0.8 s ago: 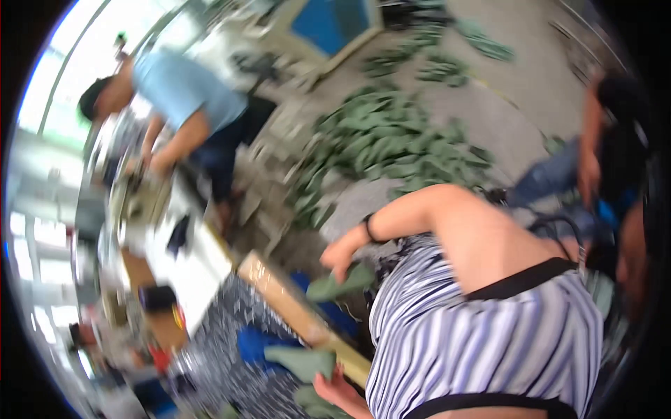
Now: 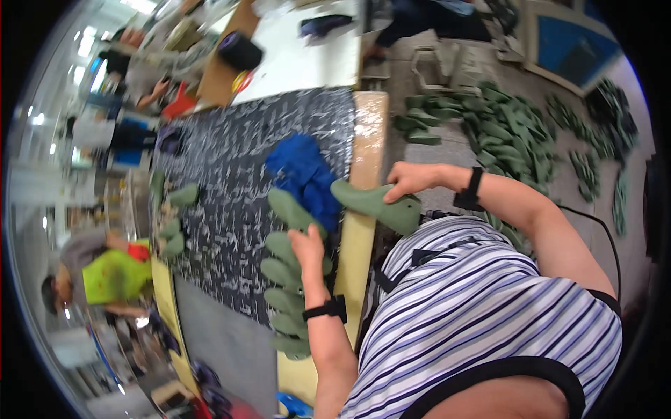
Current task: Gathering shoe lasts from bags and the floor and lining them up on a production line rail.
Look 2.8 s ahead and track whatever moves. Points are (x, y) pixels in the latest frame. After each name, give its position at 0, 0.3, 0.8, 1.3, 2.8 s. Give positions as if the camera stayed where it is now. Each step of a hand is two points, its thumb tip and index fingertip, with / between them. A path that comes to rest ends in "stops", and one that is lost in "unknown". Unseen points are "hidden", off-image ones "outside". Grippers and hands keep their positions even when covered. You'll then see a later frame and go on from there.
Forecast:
green shoe last: (380, 205) (360, 226) (343, 161) (327, 186) (309, 203)
left hand: (311, 227)/(299, 232) (305, 233)/(297, 240) (311, 257)/(296, 255) (309, 320)/(299, 322) (313, 323)/(310, 339)
right hand: (389, 202)/(396, 197) (364, 221)/(375, 218) (345, 150)/(357, 145) (323, 174)/(336, 172) (313, 209)/(310, 192)

